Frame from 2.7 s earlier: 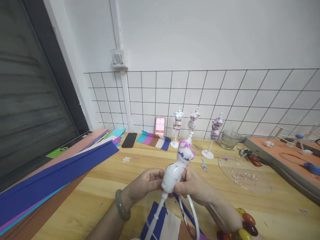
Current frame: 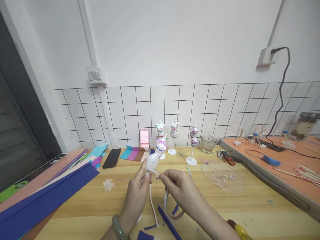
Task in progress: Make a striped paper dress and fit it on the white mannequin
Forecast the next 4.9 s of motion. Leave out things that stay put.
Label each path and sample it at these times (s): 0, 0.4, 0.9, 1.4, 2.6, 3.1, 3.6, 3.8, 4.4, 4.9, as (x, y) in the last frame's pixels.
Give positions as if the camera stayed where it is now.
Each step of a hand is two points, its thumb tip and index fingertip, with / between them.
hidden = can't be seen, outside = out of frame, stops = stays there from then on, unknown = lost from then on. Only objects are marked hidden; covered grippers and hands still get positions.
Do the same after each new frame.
white mannequin on stand: (153, 162) (153, 161) (155, 160) (156, 161) (161, 164) (164, 167) (169, 172) (170, 172) (165, 168) (164, 159)
thin roll of white tape: (174, 203) (174, 202) (173, 201) (174, 201) (183, 206) (188, 212) (200, 218) (201, 218) (192, 212) (179, 202)
left hand: (151, 172)/(146, 158) (154, 171)/(149, 158) (155, 173)/(150, 159) (155, 173)/(153, 163) (161, 175)/(165, 178) (155, 173)/(164, 183) (167, 185)/(175, 181) (167, 190)/(174, 197) (132, 173)/(131, 187) (169, 227)/outside
right hand: (160, 175)/(165, 189) (160, 172)/(165, 186) (160, 170)/(165, 183) (159, 171)/(164, 183) (161, 176)/(160, 182) (166, 178)/(164, 186) (176, 180)/(191, 202) (178, 182)/(195, 203) (171, 178)/(181, 191) (166, 166)/(169, 174)

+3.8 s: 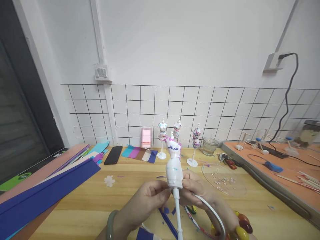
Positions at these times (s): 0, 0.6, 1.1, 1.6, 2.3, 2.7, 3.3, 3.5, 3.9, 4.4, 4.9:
white mannequin on stand: (174, 171) (169, 167) (168, 158) (166, 158) (158, 160) (155, 158) (155, 158) (158, 160) stops
thin roll of white tape: (205, 217) (195, 211) (182, 202) (178, 202) (166, 201) (165, 198) (169, 196) (171, 195) (173, 197) (176, 200) (176, 198)
left hand: (171, 188)/(177, 195) (138, 169)/(136, 183) (172, 224)/outside (156, 177)/(156, 170) (153, 170)/(154, 171) (152, 169)/(151, 170) (153, 167)/(153, 165) (156, 168)/(155, 169) (159, 172)/(157, 174) (162, 172)/(159, 180) (157, 167)/(154, 181)
right hand: (183, 181)/(198, 203) (175, 177)/(184, 191) (169, 166)/(172, 174) (167, 166)/(165, 171) (161, 168)/(156, 176) (159, 173)/(160, 182) (161, 174)/(161, 181) stops

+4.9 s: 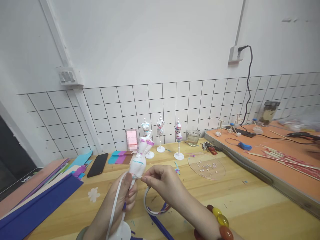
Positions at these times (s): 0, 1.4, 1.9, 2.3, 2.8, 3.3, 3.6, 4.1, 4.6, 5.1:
white mannequin on stand: (138, 164) (142, 166) (143, 162) (138, 166) (139, 167) (138, 166) (140, 165) (132, 165) (128, 166) (125, 167)
thin roll of white tape: (157, 199) (162, 204) (157, 198) (152, 207) (152, 207) (152, 201) (149, 198) (148, 199) (142, 205) (133, 190)
left hand: (134, 171)/(133, 186) (124, 169)/(126, 184) (140, 192)/(144, 200) (139, 177)/(141, 165) (136, 178)/(134, 159) (137, 177)/(134, 159) (135, 178)/(136, 159) (134, 175)/(128, 155) (132, 175)/(126, 154) (127, 175)/(118, 152)
right hand: (142, 177)/(143, 183) (143, 177)/(142, 182) (145, 169)/(147, 176) (139, 176)/(137, 181) (137, 178)/(137, 182) (139, 179)/(145, 180) (137, 179)/(139, 189) (136, 185)/(142, 198) (131, 192)/(136, 207) (142, 175)/(139, 179)

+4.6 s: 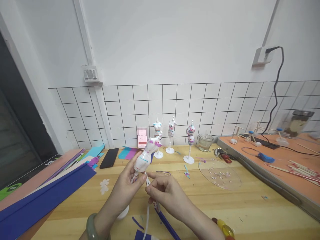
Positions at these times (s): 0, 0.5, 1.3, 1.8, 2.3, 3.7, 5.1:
white mannequin on stand: (143, 161) (139, 162) (138, 162) (146, 171) (150, 175) (142, 165) (142, 161)
thin roll of white tape: (156, 201) (147, 186) (143, 191) (147, 203) (152, 211) (151, 202) (159, 173)
small thread snips: hidden hidden (165, 174) (160, 186) (160, 186) (157, 194) (175, 177)
left hand: (147, 171)/(140, 150) (142, 170)/(134, 147) (143, 171)/(131, 150) (150, 184)/(146, 158) (153, 193)/(155, 165) (148, 180)/(148, 164) (147, 172)/(134, 153)
right hand: (146, 187)/(150, 202) (155, 172)/(152, 176) (168, 178)/(162, 176) (161, 196)/(156, 198) (161, 188)/(169, 199) (153, 205)/(154, 205) (176, 182)/(178, 179)

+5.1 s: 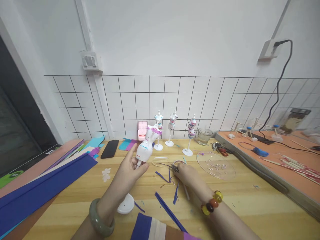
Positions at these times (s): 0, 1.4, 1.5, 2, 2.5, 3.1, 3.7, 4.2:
yellow and black utility knife: hidden hidden hidden hidden (183, 179) (186, 176) (218, 160) (196, 172)
long narrow blue paper strip: (170, 212) (182, 186) (186, 183) (171, 192) stops
left hand: (150, 161)/(136, 144) (149, 161)/(142, 145) (150, 159)/(142, 145) (149, 161)/(143, 144) (149, 160)/(140, 144) (152, 161)/(141, 144) (155, 163)/(145, 146) (155, 161)/(146, 146)
right hand: (175, 172)/(177, 169) (171, 173)/(173, 173) (174, 173)/(176, 171) (174, 175)/(174, 172) (184, 179)/(184, 175) (192, 181)/(194, 186) (203, 163)/(201, 161) (192, 173)/(192, 176)

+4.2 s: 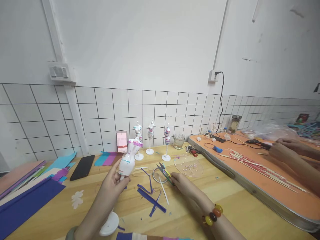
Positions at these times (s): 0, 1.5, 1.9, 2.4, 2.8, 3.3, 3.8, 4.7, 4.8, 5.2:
white mannequin on stand: (127, 164) (131, 165) (125, 164) (132, 167) (136, 170) (136, 169) (145, 174) stops
striped paper sheet: (153, 237) (153, 237) outside (145, 239) (159, 227) (161, 227) (159, 223) stops
yellow and black utility knife: (166, 174) (232, 169) (232, 169) (232, 169) (232, 169) (232, 169) hidden hidden hidden hidden
left hand: (133, 172)/(125, 158) (133, 174)/(123, 159) (130, 173)/(127, 162) (134, 177)/(130, 163) (139, 179)/(136, 172) (138, 178)/(134, 174) (146, 184)/(142, 171) (147, 183)/(149, 174) stops

